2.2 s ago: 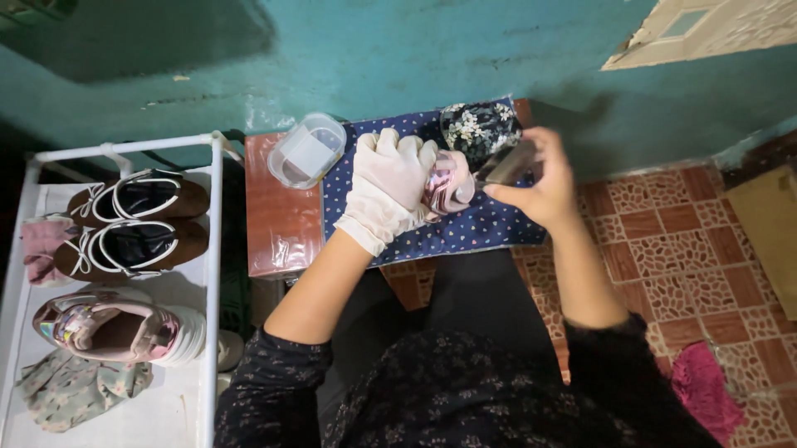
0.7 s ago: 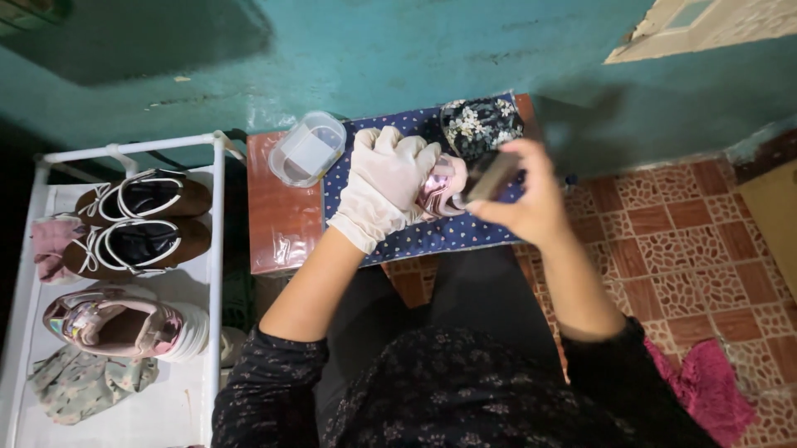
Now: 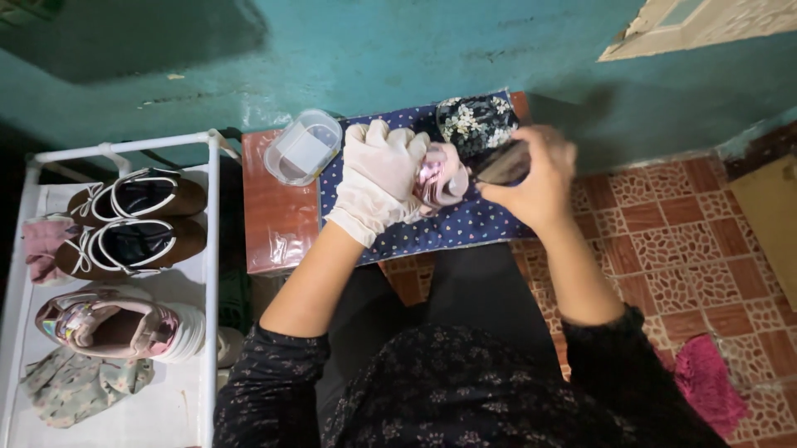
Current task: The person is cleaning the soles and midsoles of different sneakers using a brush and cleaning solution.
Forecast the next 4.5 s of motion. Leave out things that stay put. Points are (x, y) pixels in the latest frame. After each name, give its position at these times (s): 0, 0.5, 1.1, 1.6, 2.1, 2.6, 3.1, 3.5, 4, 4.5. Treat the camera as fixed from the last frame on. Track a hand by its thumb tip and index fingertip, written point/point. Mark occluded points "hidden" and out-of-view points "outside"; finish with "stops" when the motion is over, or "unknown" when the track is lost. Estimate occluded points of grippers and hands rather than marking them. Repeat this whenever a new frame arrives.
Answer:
pink high-top sneaker: (432, 175) (432, 175) (441, 175) (437, 173) (428, 177) (420, 176) (423, 178) (394, 191) (371, 199) (375, 199)
wooden shoe brush: (503, 164) (485, 171) (504, 151) (484, 169) (493, 154) (488, 143) (487, 158) (484, 149) (429, 200) (443, 185)
left hand: (420, 202)/(419, 145) (428, 204)/(421, 142) (423, 197)/(429, 146) (424, 200)/(423, 140) (420, 206)/(416, 144) (412, 208)/(406, 145) (416, 208)/(411, 147) (379, 220)/(381, 162) (356, 225)/(354, 170) (351, 223)/(358, 172)
right hand: (479, 194)/(510, 138) (469, 194)/(503, 134) (484, 179)/(520, 120) (470, 183)/(504, 125) (467, 177)/(502, 117) (465, 173)/(503, 123) (472, 185)/(502, 135) (464, 186)/(502, 143) (427, 226)/(443, 182) (437, 219)/(452, 172)

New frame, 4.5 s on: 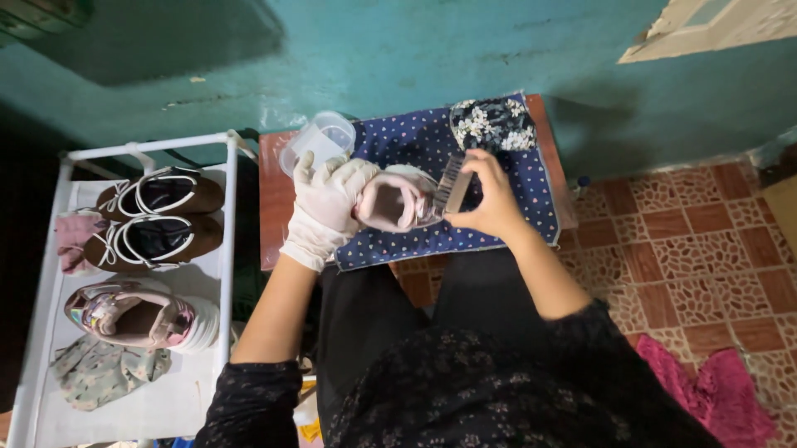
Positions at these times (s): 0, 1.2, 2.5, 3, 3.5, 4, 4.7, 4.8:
pink high-top sneaker: (386, 199) (420, 221) (437, 219) (439, 222) (434, 220) (440, 222) stops
wooden shoe brush: (455, 188) (470, 192) (464, 188) (464, 187) (446, 192) (455, 191) (462, 191) (466, 185)
left hand: (362, 223)/(371, 173) (390, 220)/(409, 204) (413, 214)/(431, 198) (413, 211)/(431, 196) (410, 221)/(428, 207) (417, 225)/(434, 211) (426, 223)/(443, 208) (428, 222)/(443, 208)
right hand: (448, 221)/(463, 174) (452, 207)/(476, 160) (468, 175)/(467, 174) (468, 172)/(467, 175) (452, 179)/(454, 177) (459, 177)/(458, 179) (468, 179)/(464, 182) (473, 172)/(467, 176)

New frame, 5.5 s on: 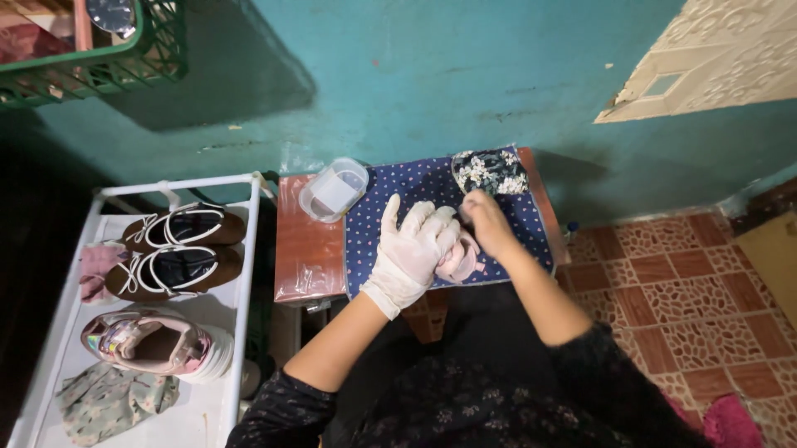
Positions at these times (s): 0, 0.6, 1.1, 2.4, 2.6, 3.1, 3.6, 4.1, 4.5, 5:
wooden shoe brush: (466, 213) (470, 221) (468, 223) (469, 218) (466, 219) (468, 217) (477, 220) (481, 218) (469, 222) (485, 215)
left hand: (447, 242)/(462, 228) (442, 253)/(455, 241) (442, 260)/(455, 248) (448, 258)/(459, 245) stops
right hand: (469, 205)/(461, 210) (473, 208)/(470, 213) (471, 209)/(467, 213) (472, 208)/(468, 211) (460, 212)/(464, 208) (460, 213)/(474, 204) (466, 222)/(475, 205) (473, 216)/(477, 204) (474, 228)/(468, 204) (483, 226)/(478, 202)

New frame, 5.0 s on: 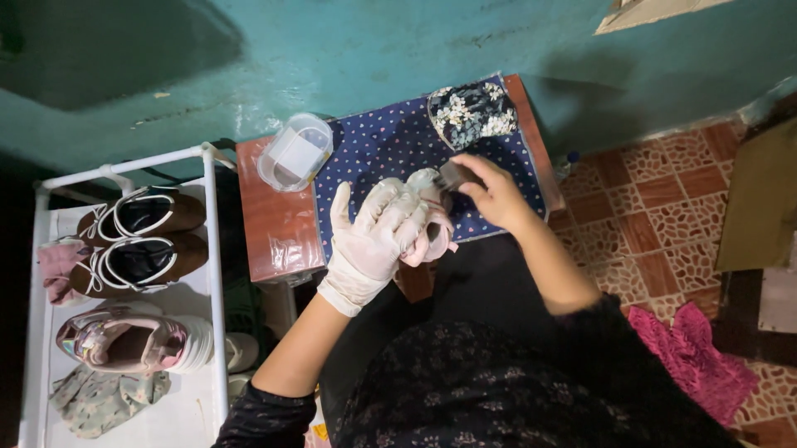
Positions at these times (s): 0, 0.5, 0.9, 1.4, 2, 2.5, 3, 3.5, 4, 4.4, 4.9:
wooden shoe brush: (460, 175) (456, 179) (450, 179) (451, 180) (448, 174) (446, 182) (447, 174) (449, 177) (450, 169) (442, 186) (449, 168)
right hand: (459, 188)/(450, 162) (458, 186)/(449, 163) (449, 189)/(440, 164) (453, 186)/(443, 162) (443, 181)/(441, 158) (439, 188)/(441, 166) (434, 185)/(440, 163) (436, 188)/(442, 165) (434, 180)/(441, 161) (432, 191)/(437, 167) (440, 175)/(444, 156)

